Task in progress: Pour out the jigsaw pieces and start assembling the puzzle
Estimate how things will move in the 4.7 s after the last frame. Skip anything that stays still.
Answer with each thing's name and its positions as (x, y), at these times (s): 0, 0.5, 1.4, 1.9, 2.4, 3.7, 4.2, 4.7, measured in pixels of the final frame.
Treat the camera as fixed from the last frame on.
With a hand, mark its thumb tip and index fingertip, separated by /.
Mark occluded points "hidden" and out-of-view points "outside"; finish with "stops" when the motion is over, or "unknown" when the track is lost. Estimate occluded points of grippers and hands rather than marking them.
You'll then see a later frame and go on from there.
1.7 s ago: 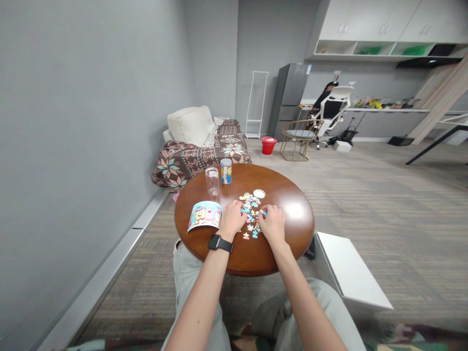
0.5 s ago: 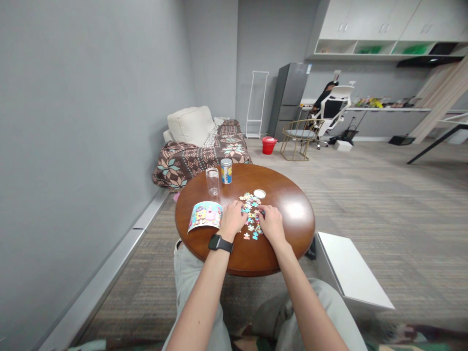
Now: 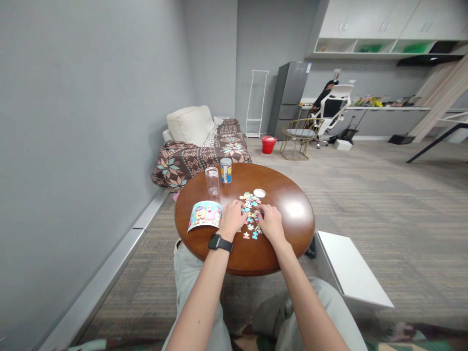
left hand: (242, 211)/(244, 209) (242, 211)/(245, 209) (242, 212)/(246, 208) (242, 210)/(245, 210) (250, 208)/(248, 199) (244, 209)/(245, 205) (243, 207)/(244, 204) (248, 212)/(252, 210)

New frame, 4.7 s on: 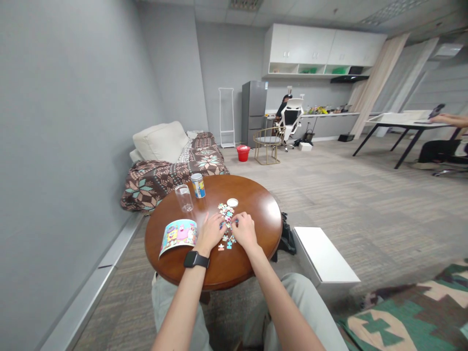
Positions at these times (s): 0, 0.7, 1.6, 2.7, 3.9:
right hand: (235, 222)/(231, 223) (236, 223)/(232, 224) (237, 223)/(233, 224) (237, 223)/(233, 224) (223, 218)/(219, 217)

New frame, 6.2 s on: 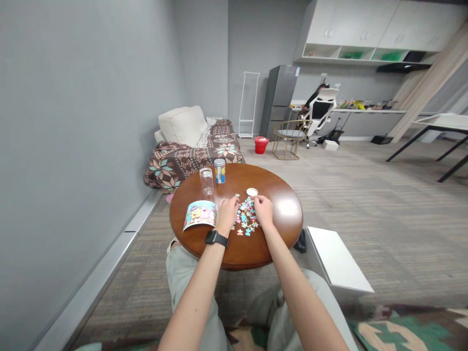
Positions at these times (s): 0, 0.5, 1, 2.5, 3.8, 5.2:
pile of colorful jigsaw pieces: (246, 215) (248, 215) (252, 215) (246, 207) (246, 205) (245, 209)
left hand: (238, 204)/(240, 204) (235, 206)/(238, 206) (250, 211)/(248, 203) (244, 207)/(237, 202) (253, 219)/(253, 218) (242, 205)/(240, 201)
right hand: (256, 199)/(249, 200) (260, 199)/(253, 201) (257, 196)/(251, 198) (260, 200)/(255, 210) (261, 200)/(257, 209) (253, 200)/(247, 202)

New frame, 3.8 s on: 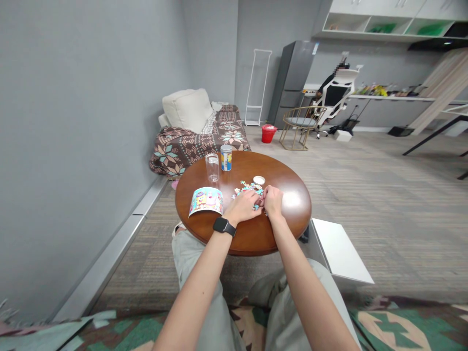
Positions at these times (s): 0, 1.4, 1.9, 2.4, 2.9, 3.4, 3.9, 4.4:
left hand: (260, 208)/(259, 207) (248, 193)/(246, 189) (234, 186)/(234, 189) (234, 186)/(234, 189) (241, 195)/(244, 191) (256, 204)/(250, 190) (249, 198)/(247, 192) (251, 197)/(250, 188)
right hand: (269, 189)/(264, 198) (260, 188)/(254, 190) (250, 198)/(247, 200) (240, 205)/(241, 194) (262, 191)/(255, 187) (262, 189)/(256, 189) (263, 190)/(255, 188) (256, 189)/(252, 184)

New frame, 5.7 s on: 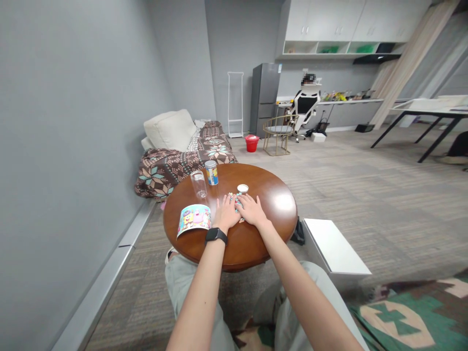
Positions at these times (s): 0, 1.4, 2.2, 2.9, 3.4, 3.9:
left hand: (238, 207)/(236, 196) (232, 208)/(235, 203) (241, 224)/(243, 222) (243, 225)/(244, 223) (243, 217)/(244, 222) (223, 206)/(227, 203)
right hand: (237, 204)/(234, 197) (249, 206)/(243, 199) (247, 204)/(244, 201) (251, 201)/(248, 200) (252, 207)/(247, 203) (253, 206)/(248, 201)

